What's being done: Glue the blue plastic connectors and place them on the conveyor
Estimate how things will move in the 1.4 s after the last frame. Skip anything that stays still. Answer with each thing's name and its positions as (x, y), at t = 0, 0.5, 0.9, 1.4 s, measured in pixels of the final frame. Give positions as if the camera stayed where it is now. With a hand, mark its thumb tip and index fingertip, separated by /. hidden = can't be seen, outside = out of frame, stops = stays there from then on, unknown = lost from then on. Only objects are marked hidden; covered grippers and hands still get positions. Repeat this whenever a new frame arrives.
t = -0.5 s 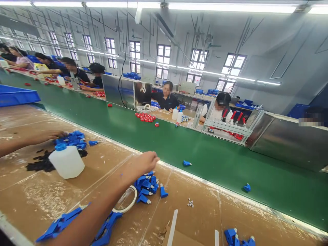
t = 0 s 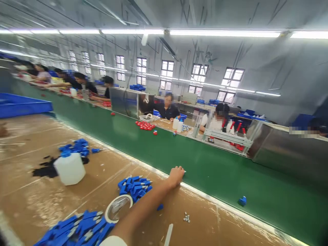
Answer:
blue plastic connector: (183, 172) outside outside outside
left hand: (187, 178)/(186, 173) outside outside outside

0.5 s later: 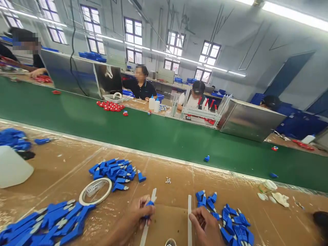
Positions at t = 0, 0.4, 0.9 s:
blue plastic connector: (149, 207) (147, 231) (146, 230)
left hand: (157, 202)/(148, 213) (153, 219)/(152, 229) (151, 224)/(152, 223)
right hand: (188, 212)/(192, 218) (197, 220)/(195, 226) (172, 239)/(171, 236)

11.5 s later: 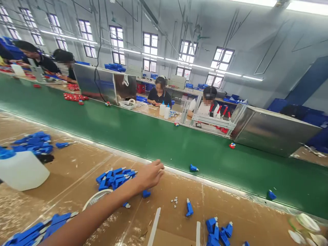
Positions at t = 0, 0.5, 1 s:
blue plastic connector: (194, 168) (192, 167) outside
left hand: (162, 172)/(163, 172) (192, 172)/(190, 169) (160, 242)/outside

